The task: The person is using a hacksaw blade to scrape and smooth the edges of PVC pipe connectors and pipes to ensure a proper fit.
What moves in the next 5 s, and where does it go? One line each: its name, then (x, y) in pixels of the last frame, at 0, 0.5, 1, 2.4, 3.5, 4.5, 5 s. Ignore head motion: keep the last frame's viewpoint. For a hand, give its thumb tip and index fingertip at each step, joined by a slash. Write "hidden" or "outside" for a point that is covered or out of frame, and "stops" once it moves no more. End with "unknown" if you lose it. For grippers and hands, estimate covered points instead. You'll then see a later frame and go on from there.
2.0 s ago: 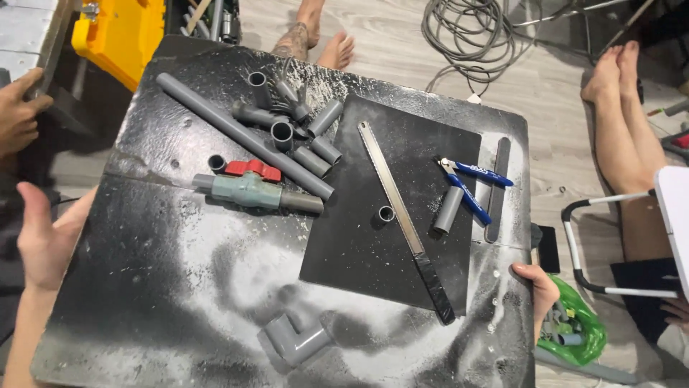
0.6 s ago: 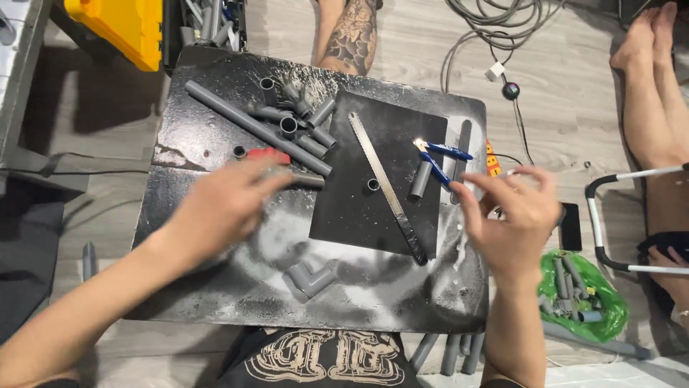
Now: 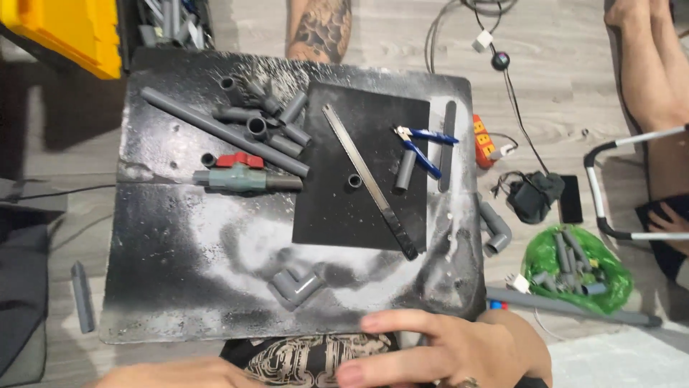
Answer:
hacksaw blade with taped handle: (370, 183) (370, 183) (370, 183) (375, 175) (356, 179) (371, 182) (372, 186)
short gray PVC pipe ring: (354, 181) (354, 181) (354, 181) (345, 161) (330, 157) (340, 163) (338, 162)
right hand: outside (425, 350)/(443, 358) (420, 321)/(427, 323) (379, 188)/(376, 172) (362, 187)/(347, 160) (372, 195)/(363, 154) (375, 189)/(356, 188)

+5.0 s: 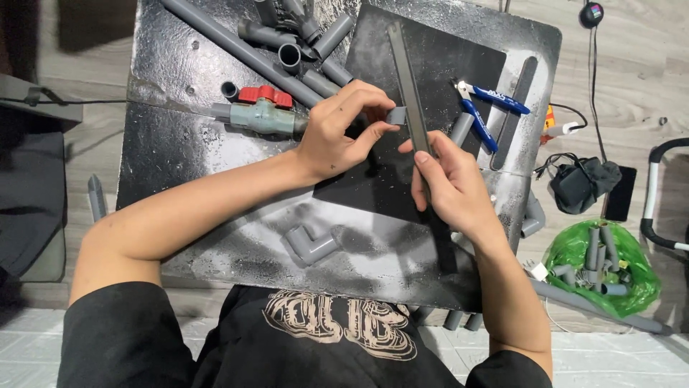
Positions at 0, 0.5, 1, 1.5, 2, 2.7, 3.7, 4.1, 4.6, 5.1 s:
hacksaw blade with taped handle: (421, 149) (423, 147) (426, 145) (421, 136) (416, 134) (413, 146) (408, 161) (415, 145) stops
short gray PVC pipe ring: (396, 115) (395, 116) (398, 117) (398, 106) (398, 110) (393, 94) (391, 94) (402, 114) stops
left hand: (395, 115)/(395, 104) (395, 116)/(392, 105) (396, 115)/(398, 104) (399, 115)/(398, 86) (397, 110)/(408, 96) (390, 93)/(408, 85) (386, 89)/(408, 86) (402, 112)/(414, 113) (399, 112)/(410, 113) (400, 109)/(409, 117)
right hand: (425, 154)/(402, 148) (425, 153)/(403, 151) (428, 151)/(406, 153) (420, 145)/(402, 141) (417, 146)/(406, 154) (413, 150)/(405, 160) (406, 160)/(397, 170) (412, 150)/(404, 159) (412, 143)/(402, 153) (410, 144)/(401, 154)

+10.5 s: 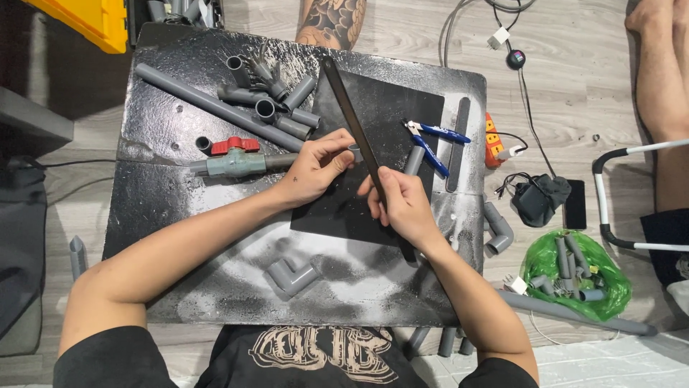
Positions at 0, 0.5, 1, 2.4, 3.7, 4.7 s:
hacksaw blade with taped handle: (370, 161) (370, 161) (364, 169) (385, 152) stops
left hand: (356, 152)/(370, 148) (355, 150)/(368, 157) (359, 163)/(357, 158) (349, 143)/(367, 145) stops
right hand: (385, 170)/(363, 193) (384, 165)/(366, 192) (372, 176)/(372, 195) (400, 164)/(352, 180) (400, 154)/(359, 164) (396, 159)/(371, 148)

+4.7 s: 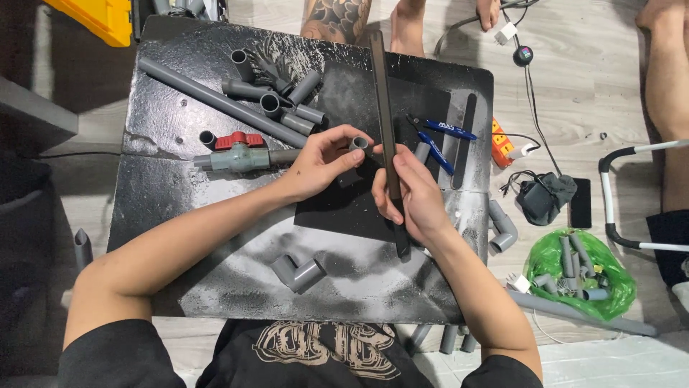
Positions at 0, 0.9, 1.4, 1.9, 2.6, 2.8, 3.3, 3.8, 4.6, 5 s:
hacksaw blade with taped handle: (390, 145) (386, 158) stops
left hand: (362, 151)/(372, 143) (358, 143)/(371, 127) (357, 143)/(372, 130) stops
right hand: (400, 157)/(375, 146) (396, 165)/(391, 121) (395, 164)/(389, 121) (395, 165)/(383, 127) (395, 165)/(394, 119) (395, 165)/(390, 121) (395, 164)/(388, 124) stops

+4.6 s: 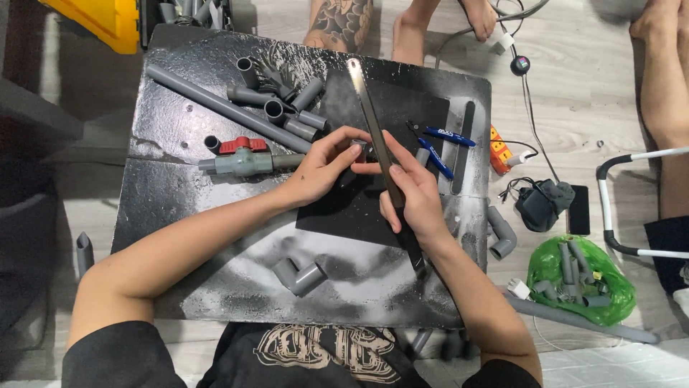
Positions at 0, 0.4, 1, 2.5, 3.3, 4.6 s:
hacksaw blade with taped handle: (386, 167) (386, 167) (386, 167) (387, 161) (411, 137) (418, 126)
right hand: (396, 170)/(386, 131) (396, 170)/(386, 132) (396, 169)/(384, 133) (398, 165)/(394, 124) (413, 158)/(405, 126) (419, 155)/(410, 124)

